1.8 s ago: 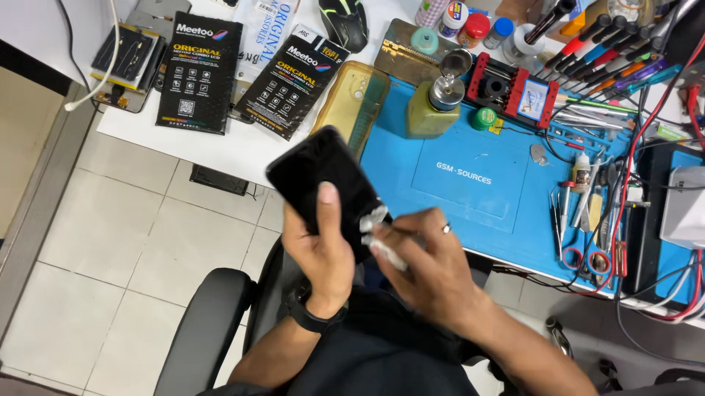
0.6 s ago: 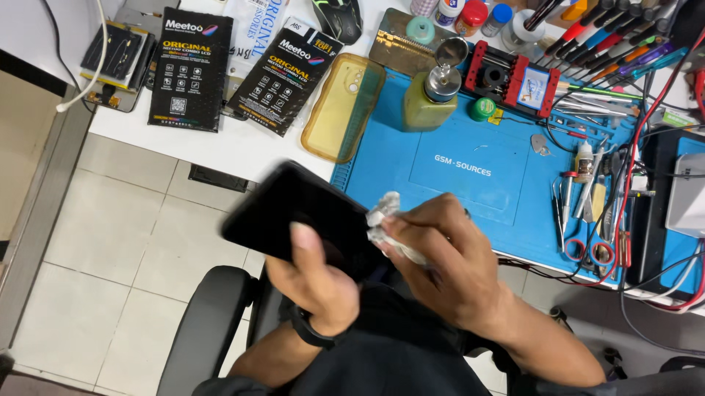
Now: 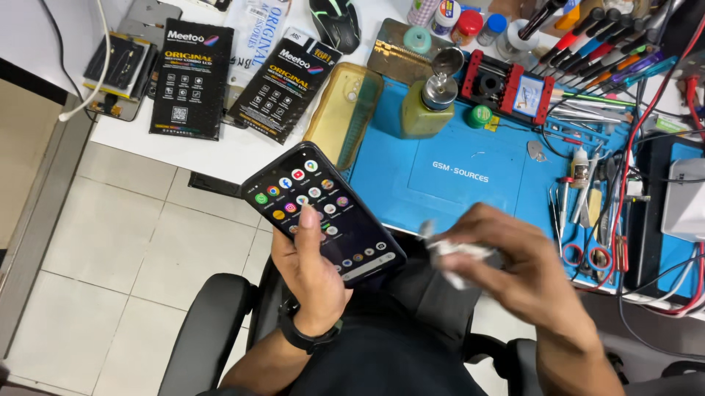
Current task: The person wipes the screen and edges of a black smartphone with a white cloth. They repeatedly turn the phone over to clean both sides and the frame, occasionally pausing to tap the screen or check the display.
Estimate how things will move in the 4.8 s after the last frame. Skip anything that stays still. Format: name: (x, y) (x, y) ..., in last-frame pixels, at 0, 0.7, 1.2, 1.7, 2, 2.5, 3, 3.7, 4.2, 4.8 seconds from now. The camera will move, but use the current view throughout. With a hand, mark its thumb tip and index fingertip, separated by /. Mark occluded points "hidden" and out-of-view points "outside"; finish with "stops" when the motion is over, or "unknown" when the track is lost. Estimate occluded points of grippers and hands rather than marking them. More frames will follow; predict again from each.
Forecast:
black smartphone: (323, 215) (349, 222) (360, 229) (383, 240) (362, 251) (323, 251) (303, 243) (332, 231) (353, 251) (353, 270)
crumpled white cloth: (454, 255) (472, 208) (479, 219) (411, 252) (413, 262) (422, 279) (414, 267) (394, 282) (408, 278) (415, 295)
left hand: (304, 217)/(310, 198) (284, 216)/(377, 177) (346, 226)/(390, 200) (389, 248)/(389, 271) (371, 257)/(372, 276) (336, 259)/(334, 244) (313, 255)/(283, 220) (344, 226)/(344, 255) (371, 260)/(373, 281) (373, 289)/(364, 264)
right hand: (446, 269)/(440, 253) (470, 231)/(475, 196) (510, 256)/(479, 224) (416, 262)/(417, 243) (421, 271)/(426, 253) (408, 296)/(431, 279) (394, 278)/(424, 265) (406, 297)/(391, 288) (425, 266)/(403, 253) (419, 304)/(413, 267)

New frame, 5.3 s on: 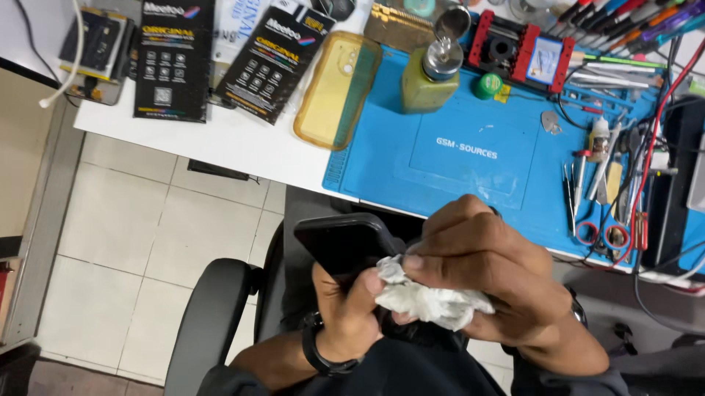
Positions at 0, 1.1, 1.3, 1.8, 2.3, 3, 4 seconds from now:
black smartphone: (352, 259) (317, 244) (308, 241) (321, 243) (322, 248) (285, 254) (315, 252)
crumpled white cloth: (427, 298) (399, 302) (395, 303) (385, 325) (397, 332) (459, 305) (416, 298)
left hand: (374, 280)/(384, 261) (342, 262)/(355, 246) (324, 256)/(344, 244) (341, 270)/(353, 259) (345, 281)/(371, 271) (299, 276)/(329, 260) (352, 276)/(362, 271)
right hand: (410, 314)/(412, 270) (418, 300)/(404, 277) (410, 303)/(404, 282) (393, 320)/(381, 287) (415, 337)/(395, 294) (456, 322)/(453, 288) (393, 305)/(417, 294)

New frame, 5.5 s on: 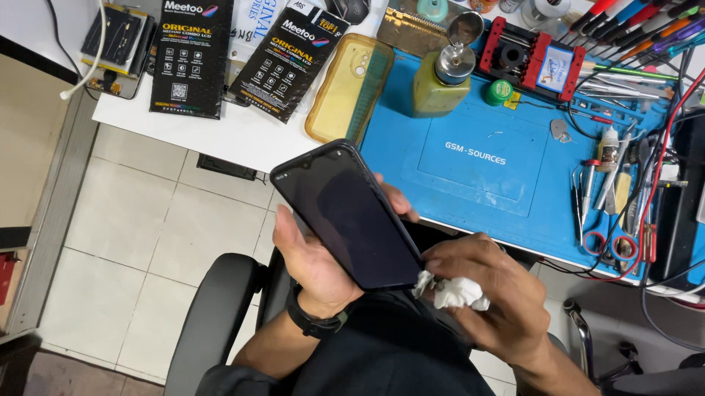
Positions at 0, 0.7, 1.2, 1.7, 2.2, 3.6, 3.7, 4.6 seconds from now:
black smartphone: (347, 217) (366, 222) (362, 220) (363, 212) (368, 211) (415, 233) (413, 230) (396, 217)
crumpled white cloth: (454, 291) (493, 245) (494, 237) (446, 325) (430, 316) (517, 193) (508, 197) (507, 202)
left hand: (279, 216)/(380, 190) (285, 211)/(413, 175) (288, 207)/(411, 164) (291, 197)/(383, 143) (297, 189)/(410, 157) (376, 184)/(454, 186) (371, 185)/(450, 183) (353, 182)/(428, 182)
right hand: (449, 303)/(440, 274) (522, 290)/(491, 237) (508, 256)/(494, 238) (452, 329)/(437, 304) (437, 316)/(432, 282) (521, 204)/(520, 141) (541, 195)/(519, 147) (512, 224)/(507, 209)

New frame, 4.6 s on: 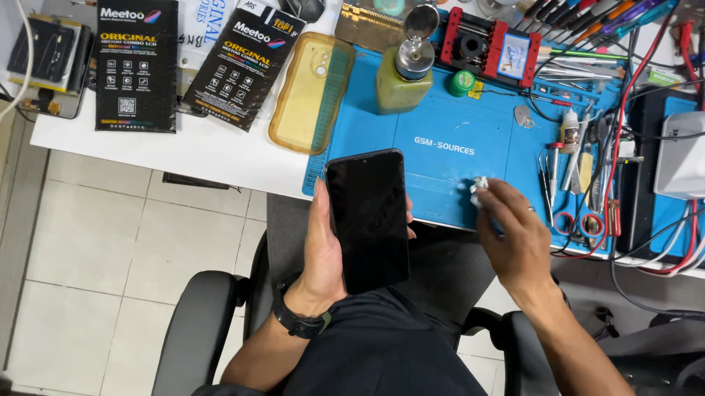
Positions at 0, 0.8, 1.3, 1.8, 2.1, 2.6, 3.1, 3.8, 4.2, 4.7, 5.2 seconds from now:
black smartphone: (369, 220) (359, 215) (347, 235) (349, 239) (351, 236) (364, 236) (350, 238) (382, 243) (352, 234) (358, 231) (357, 230)
crumpled white cloth: (479, 191) (470, 158) (420, 48) (415, 51) (416, 53) (389, 220) (387, 243) (478, 132) (426, 40) stops
left hand: (322, 189)/(398, 181) (382, 202)/(369, 204) (351, 215)/(359, 217) (352, 221)/(342, 250) (355, 222)/(347, 251) (356, 229)/(364, 250) (343, 241)/(352, 239) (378, 229)/(376, 251) (363, 215)/(347, 237) (369, 214)/(346, 240) (364, 214)/(360, 224)
right hand: (486, 213)/(479, 198) (478, 180)/(455, 166) (422, 60)/(410, 50) (421, 65)/(410, 53) (419, 71)/(413, 56) (395, 227)/(393, 209) (382, 253)/(393, 241) (466, 133)/(475, 123) (419, 52)/(413, 42) (421, 54)/(414, 43) (423, 57)/(414, 42)

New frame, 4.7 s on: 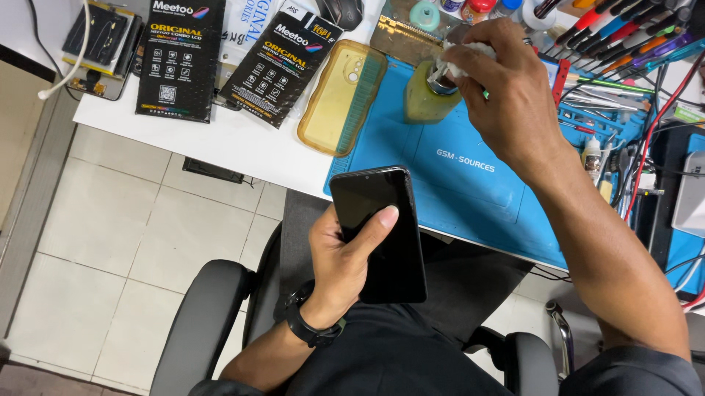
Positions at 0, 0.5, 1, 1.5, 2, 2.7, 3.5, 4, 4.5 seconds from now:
black smartphone: (379, 234) (378, 234) (362, 228) (389, 275) (366, 262) (367, 273) (341, 257) (337, 257) (382, 265)
crumpled white cloth: (460, 61) (459, 59) (384, 248) (436, 246) (412, 254) (426, 259) (416, 275) (420, 277) (480, 239)
left hand: (391, 219)/(367, 242) (386, 218)/(381, 228) (354, 222)/(365, 229) (381, 272)/(383, 262) (364, 262)/(359, 243) (381, 274)/(372, 254) (355, 262)/(347, 246) (351, 260)/(342, 246) (386, 254)/(373, 278)
right hand: (456, 70)/(451, 59) (458, 73)/(451, 58) (376, 279)/(381, 257) (418, 249)/(431, 239) (396, 264)/(417, 248) (407, 269)/(434, 250) (396, 287)/(422, 272) (400, 286)/(423, 276) (475, 254)/(481, 244)

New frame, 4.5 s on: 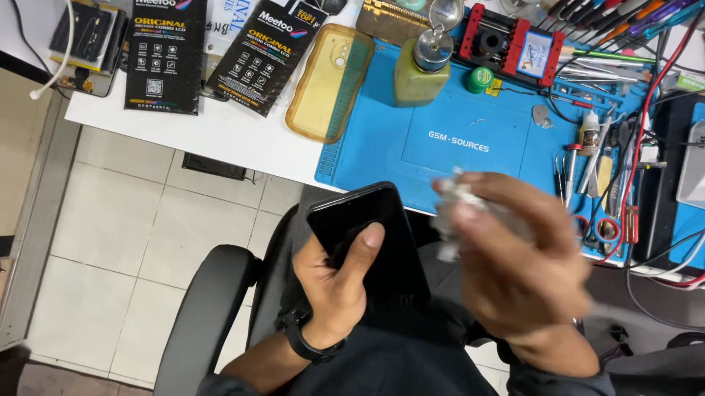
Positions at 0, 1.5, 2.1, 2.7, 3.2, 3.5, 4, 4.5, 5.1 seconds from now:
black smartphone: (371, 247) (368, 228) (361, 233) (360, 241) (344, 229) (394, 273) (387, 248) (386, 253) (392, 257)
crumpled white cloth: (463, 213) (388, 225) (397, 220) (404, 236) (387, 231) (501, 150) (459, 206) (471, 162) (488, 185)
left hand: (375, 237)/(364, 261) (359, 220)/(371, 226) (358, 229)/(366, 218) (368, 236)/(367, 225) (353, 220)/(349, 219) (402, 250)/(389, 258) (388, 219)/(388, 223) (399, 234)/(394, 227) (406, 245)/(416, 232)
right hand: (459, 229)/(463, 218) (401, 256)/(396, 241) (408, 244)/(404, 222) (415, 260)/(413, 237) (402, 254)/(395, 235) (498, 152)/(499, 125) (478, 234)/(452, 209) (473, 180)/(468, 164) (504, 203)/(484, 189)

